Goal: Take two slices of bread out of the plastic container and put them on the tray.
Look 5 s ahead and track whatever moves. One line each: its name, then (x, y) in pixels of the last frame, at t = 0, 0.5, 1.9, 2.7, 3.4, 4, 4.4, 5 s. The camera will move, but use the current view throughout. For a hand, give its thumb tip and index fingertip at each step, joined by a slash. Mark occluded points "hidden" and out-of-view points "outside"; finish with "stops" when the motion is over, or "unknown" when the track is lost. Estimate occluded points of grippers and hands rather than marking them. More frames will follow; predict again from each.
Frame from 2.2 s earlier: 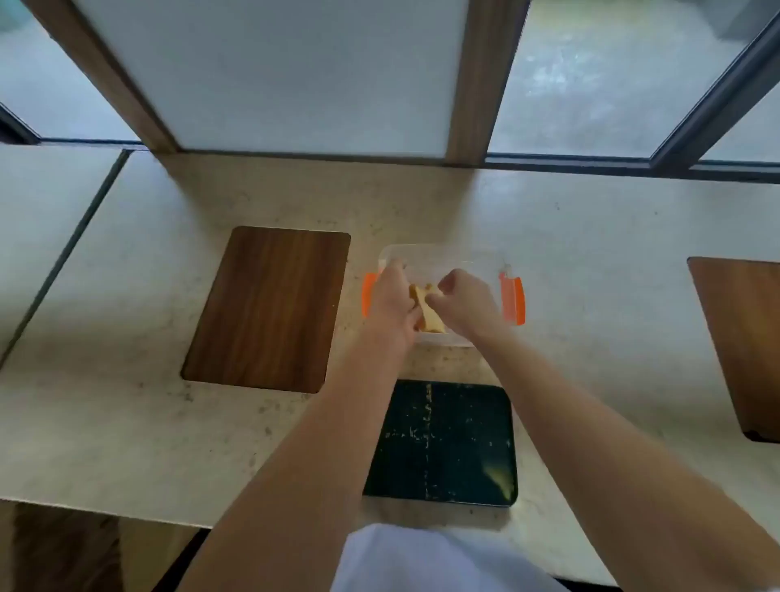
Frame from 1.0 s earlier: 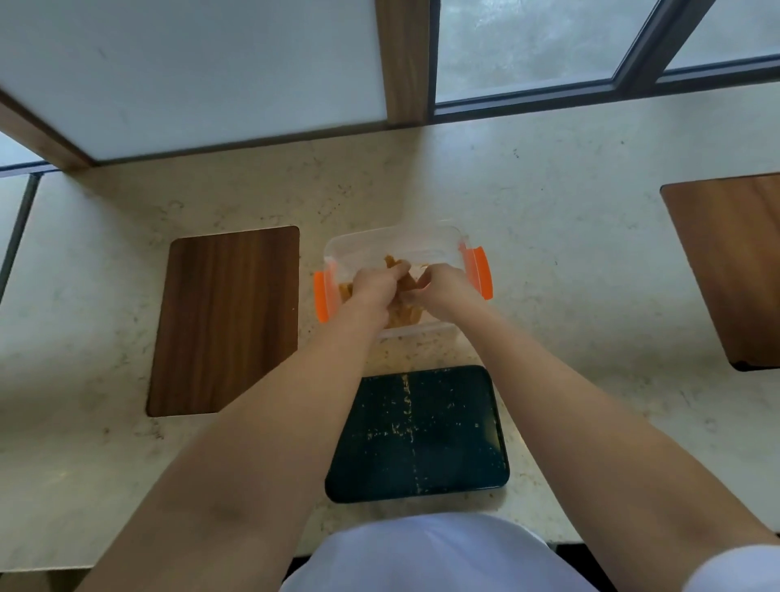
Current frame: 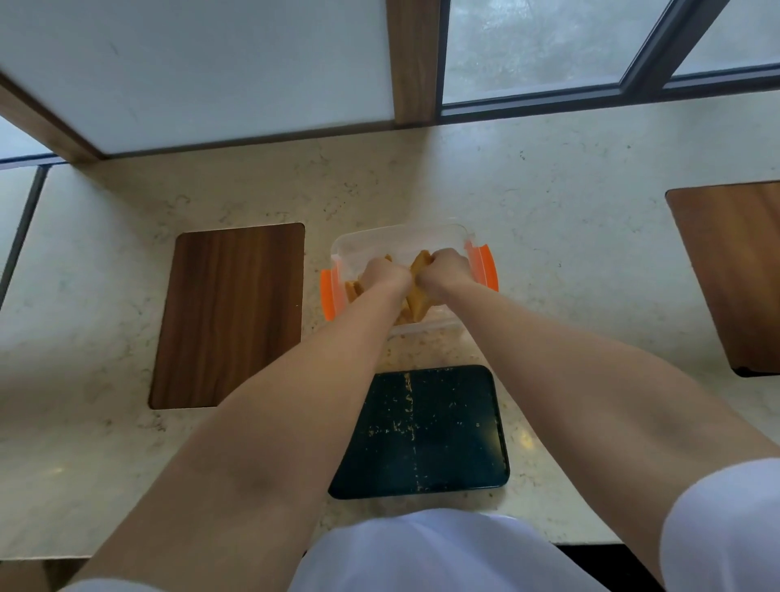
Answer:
slice of bread: (419, 287) (424, 253) (364, 403) stops
slice of bread: (397, 295) (382, 262) (274, 444) (263, 461) (298, 465) (371, 462) (367, 463) (365, 466)
left hand: (392, 274)/(396, 276) (376, 255)/(385, 255) (261, 446)/(266, 440) (249, 461)/(254, 444) (287, 461)/(289, 447) (347, 449)/(331, 438) (335, 448)/(327, 438) (343, 459)/(333, 441)
right hand: (426, 263)/(424, 272) (418, 249)/(420, 238) (368, 405)/(381, 394) (375, 434)/(390, 399) (384, 420)/(395, 405) (391, 467)/(396, 458) (388, 468)/(396, 453) (382, 471)/(391, 464)

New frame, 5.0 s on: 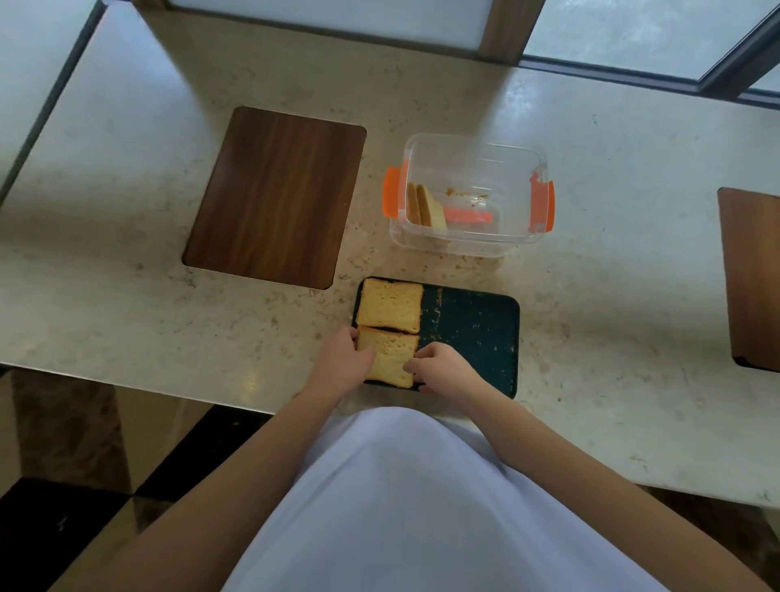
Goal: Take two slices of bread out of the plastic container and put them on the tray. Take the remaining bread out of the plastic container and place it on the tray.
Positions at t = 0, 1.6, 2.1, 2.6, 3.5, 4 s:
slice of bread: (430, 209) (436, 215) (454, 210) (463, 214) (527, 235) (478, 337)
slice of bread: (413, 204) hidden hidden (442, 219) (437, 243) (381, 341)
right hand: (404, 364)/(412, 360) (454, 200)/(448, 213) (449, 191)/(448, 209) (480, 179)/(477, 207) (545, 231)/(530, 233) (489, 341)/(487, 347)

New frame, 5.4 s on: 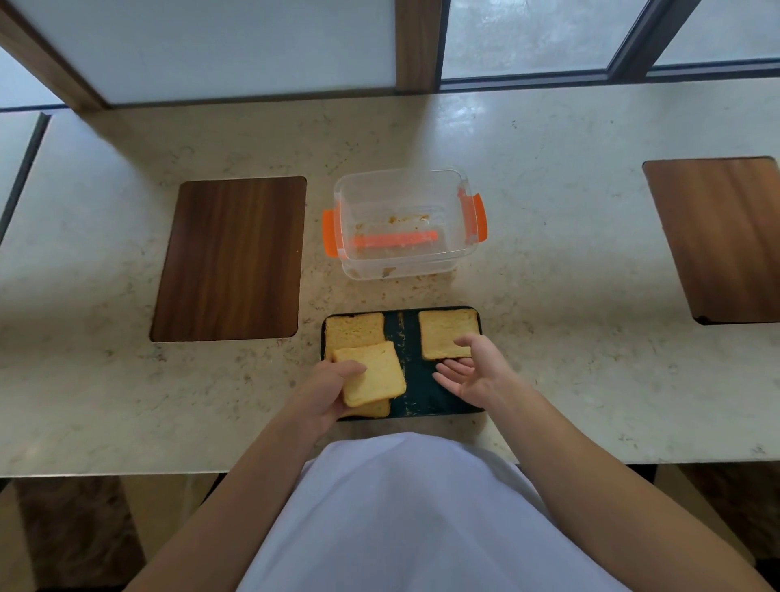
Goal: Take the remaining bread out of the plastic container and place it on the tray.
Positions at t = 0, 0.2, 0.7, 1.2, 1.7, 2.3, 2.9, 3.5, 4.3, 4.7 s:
slice of bread: (366, 406) (366, 406) (366, 406) (366, 406) (366, 406) (366, 406) (366, 406) (366, 406) (349, 392) (364, 391)
slice of bread: (370, 373) (371, 370) (421, 383) (451, 384) stops
left hand: (365, 370)/(360, 358) (366, 367)/(359, 355) (410, 376)/(407, 367) (441, 375)/(417, 367) (420, 373)/(417, 373) (410, 363)/(413, 364) (319, 344)/(324, 345) (335, 339)/(334, 343) (322, 383)/(326, 391) (342, 387)/(342, 376)
right hand: (447, 345)/(455, 355) (447, 342)/(454, 352) (451, 376)/(443, 375) (478, 373)/(477, 372) (475, 378)/(477, 369) (473, 362)/(483, 342) (380, 347)/(396, 332) (391, 345)/(403, 332) (380, 391)/(385, 396) (392, 390)/(404, 394)

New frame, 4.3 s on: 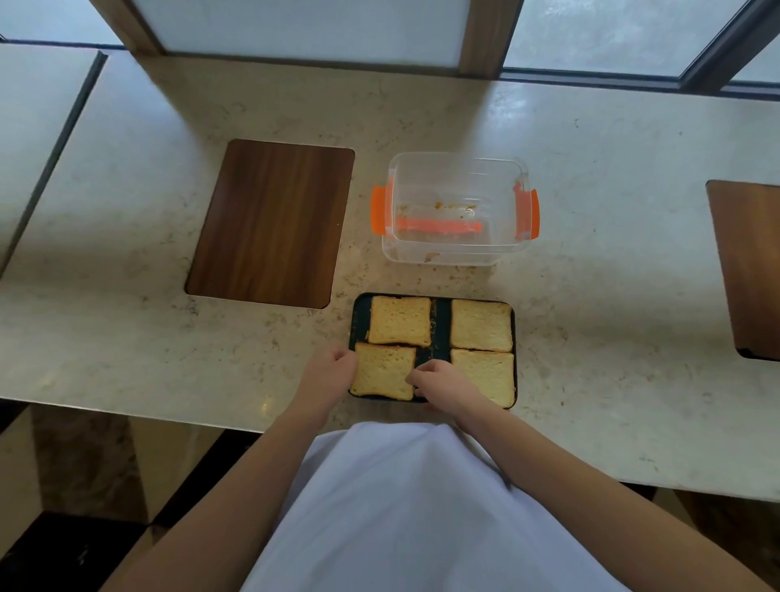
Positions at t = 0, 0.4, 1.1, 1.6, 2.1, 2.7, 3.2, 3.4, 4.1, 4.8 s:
slice of bread: (383, 371) (399, 372) (408, 369) (408, 369) (408, 369) (408, 369) (408, 369) (408, 369) (408, 369) (393, 370)
slice of bread: (485, 377) (485, 377) (485, 377) (485, 377) (485, 377) (480, 378) (472, 378) stops
left hand: (352, 358)/(354, 367) (370, 366)/(369, 355) (467, 324)/(449, 307) (472, 325)/(450, 314) (461, 330)/(453, 338) (451, 369)/(445, 359) (449, 361)/(436, 358) (446, 363)/(433, 358) (357, 329)/(360, 328) (367, 325)/(372, 322)
right hand: (408, 375)/(411, 380) (421, 376)/(429, 382) (500, 331)/(512, 320) (500, 327)/(509, 320) (506, 337)/(513, 329) (500, 371)/(509, 359) (489, 365)/(495, 359) (489, 366)/(494, 359) (426, 354)/(435, 337) (413, 348)/(427, 331)

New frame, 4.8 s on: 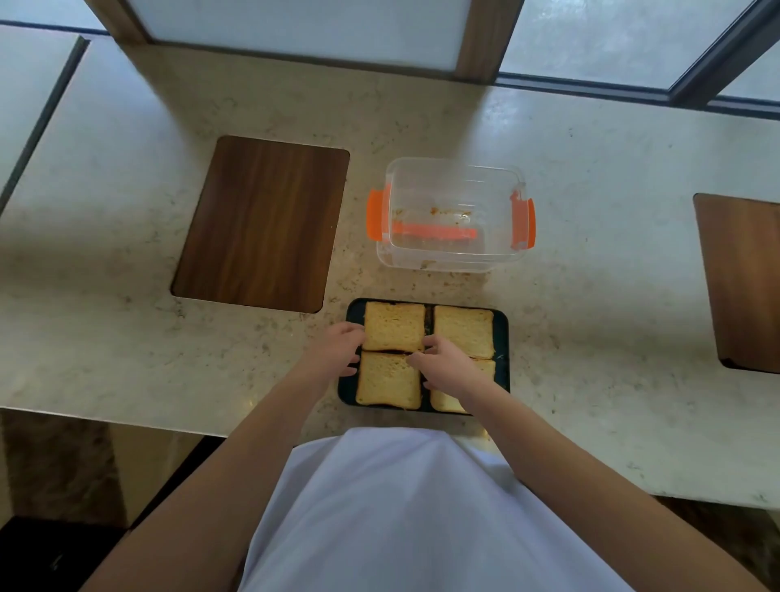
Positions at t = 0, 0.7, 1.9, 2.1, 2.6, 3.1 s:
slice of bread: (389, 381) (382, 379) (376, 373) stops
left hand: (361, 331)/(366, 328) (356, 332)/(360, 336) (462, 352)/(447, 332) (461, 351)/(449, 335) (460, 350)/(447, 335) (454, 350)/(446, 339)
right hand: (408, 356)/(421, 338) (416, 351)/(425, 339) (491, 365)/(496, 347) (489, 365)/(496, 345) (492, 362)/(498, 340) (499, 361)/(502, 349)

